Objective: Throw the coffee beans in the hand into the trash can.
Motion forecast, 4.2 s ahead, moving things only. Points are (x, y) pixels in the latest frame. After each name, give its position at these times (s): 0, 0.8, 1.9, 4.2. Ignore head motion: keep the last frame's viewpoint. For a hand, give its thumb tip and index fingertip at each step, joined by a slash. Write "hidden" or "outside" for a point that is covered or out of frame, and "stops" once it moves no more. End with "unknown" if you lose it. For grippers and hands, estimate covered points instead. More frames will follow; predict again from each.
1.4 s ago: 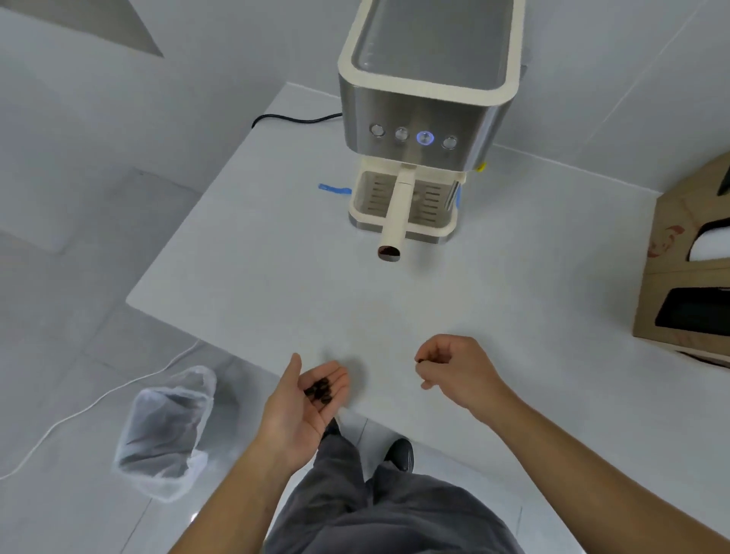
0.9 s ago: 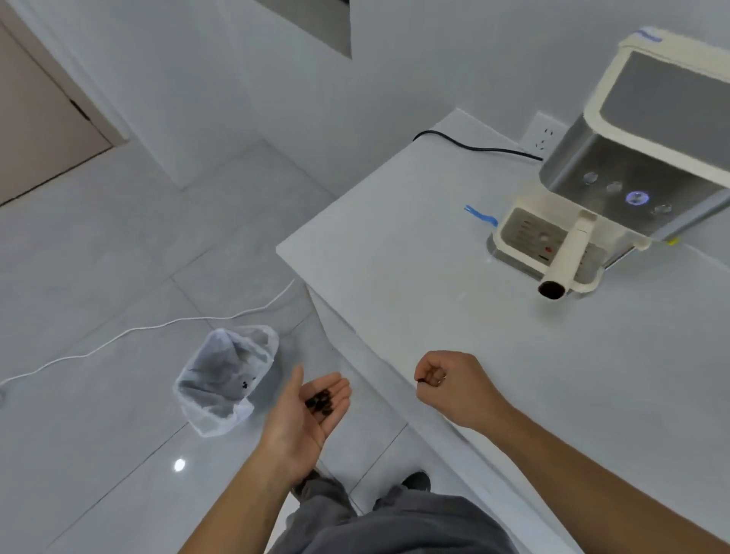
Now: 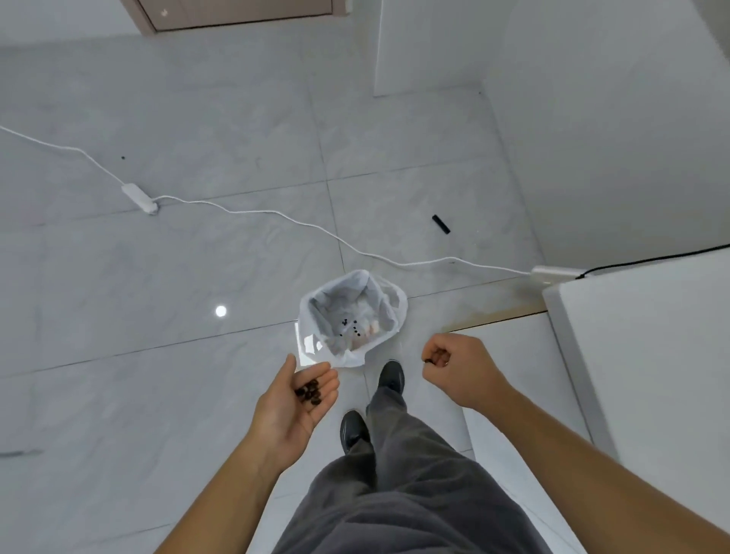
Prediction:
handful of dark coffee beans: (309, 392) (321, 324) (333, 318) (350, 323)
single dark coffee bean: (429, 361) (399, 318) hidden hidden
left hand: (296, 357)/(331, 372) (319, 310)/(338, 317) (342, 314)/(345, 318) (340, 316)/(341, 316)
right hand: (427, 368)/(423, 364) (398, 324)/(395, 320) (363, 323)/(360, 320) (358, 322)/(359, 328)

